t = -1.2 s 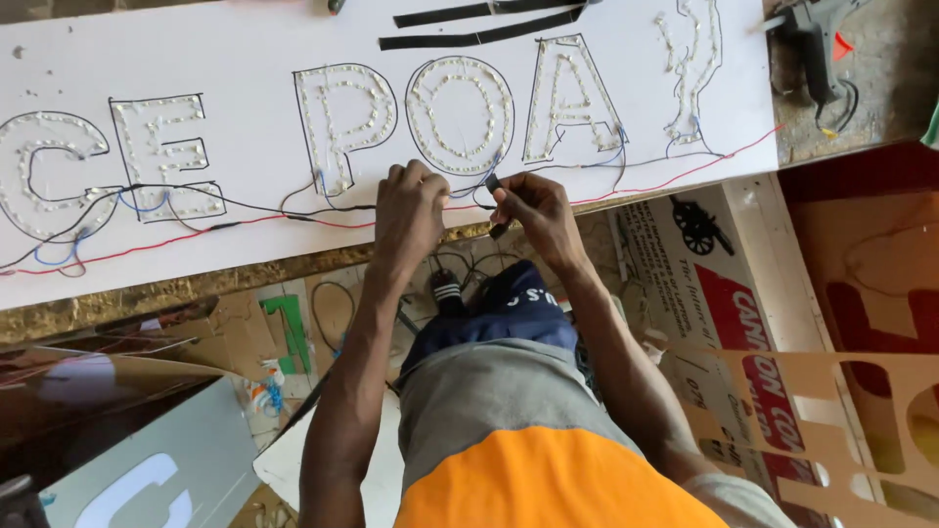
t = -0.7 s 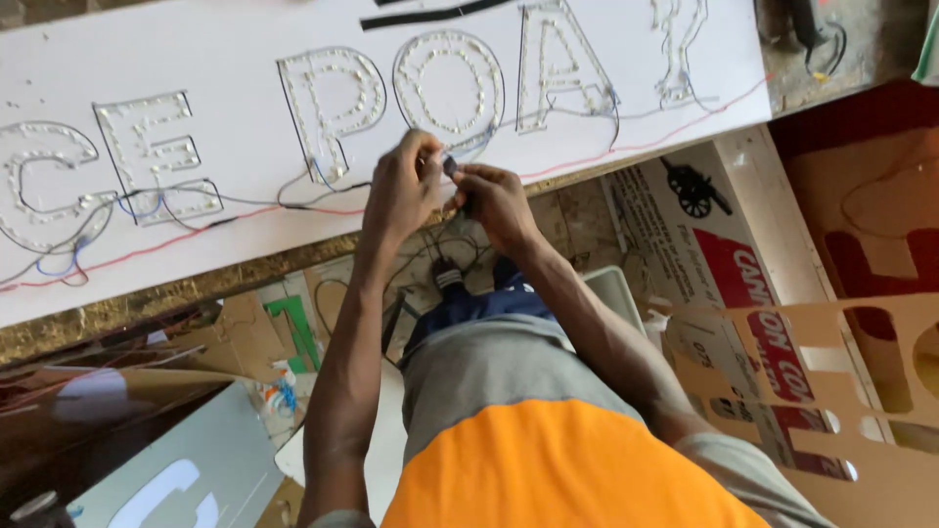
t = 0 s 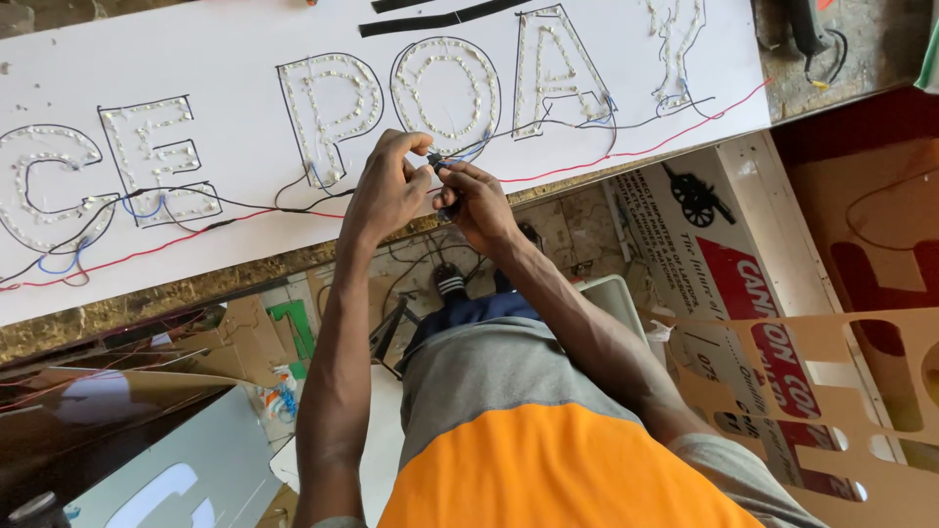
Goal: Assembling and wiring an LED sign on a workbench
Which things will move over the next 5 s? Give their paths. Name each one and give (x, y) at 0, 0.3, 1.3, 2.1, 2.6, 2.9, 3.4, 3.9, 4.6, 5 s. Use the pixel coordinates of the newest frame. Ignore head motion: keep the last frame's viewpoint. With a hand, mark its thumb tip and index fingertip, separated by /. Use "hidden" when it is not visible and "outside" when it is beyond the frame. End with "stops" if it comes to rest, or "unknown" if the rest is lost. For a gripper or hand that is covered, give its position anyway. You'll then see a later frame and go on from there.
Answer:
short strip of black electrical tape: (442, 173) (442, 175) (451, 180) (433, 153) (412, 135) (413, 137) (425, 138) (443, 157) (442, 138) (442, 132)
thin black wire: (424, 179) (426, 176) (427, 168) (426, 163) (421, 158) (436, 159) (443, 161) (436, 152) stops
left hand: (421, 168)/(427, 142) (421, 169)/(435, 150) (423, 164)/(439, 158) (433, 164)/(432, 168) (428, 154)/(431, 160) (424, 155)/(430, 159) (437, 166)/(446, 162) (433, 150)/(435, 163) (431, 162)/(437, 159) (447, 158)/(443, 153)
right hand: (440, 171)/(440, 168) (440, 175)/(440, 170) (451, 174)/(442, 185) (424, 131)/(422, 141) (441, 130)/(445, 85) (443, 170)/(443, 166) (451, 166)/(450, 164) (450, 155)/(445, 141) (446, 138)/(433, 130) (443, 109)/(438, 94)

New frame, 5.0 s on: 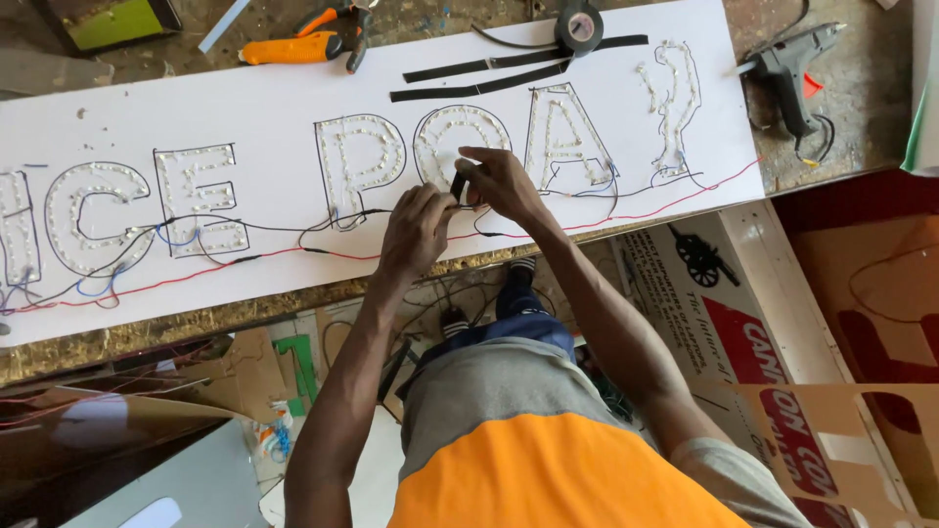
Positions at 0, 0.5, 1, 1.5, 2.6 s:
short strip of black electrical tape: (458, 186) (465, 208) (468, 214) (458, 191) (460, 217)
left hand: (461, 209)/(457, 205) (467, 198)/(464, 217) (451, 199)/(465, 207) (462, 214)/(454, 207) (458, 196)/(440, 217)
right hand: (460, 166)/(457, 153) (463, 201)/(453, 164) (465, 198)/(457, 193) (454, 190)/(453, 191) (452, 216)/(450, 198)

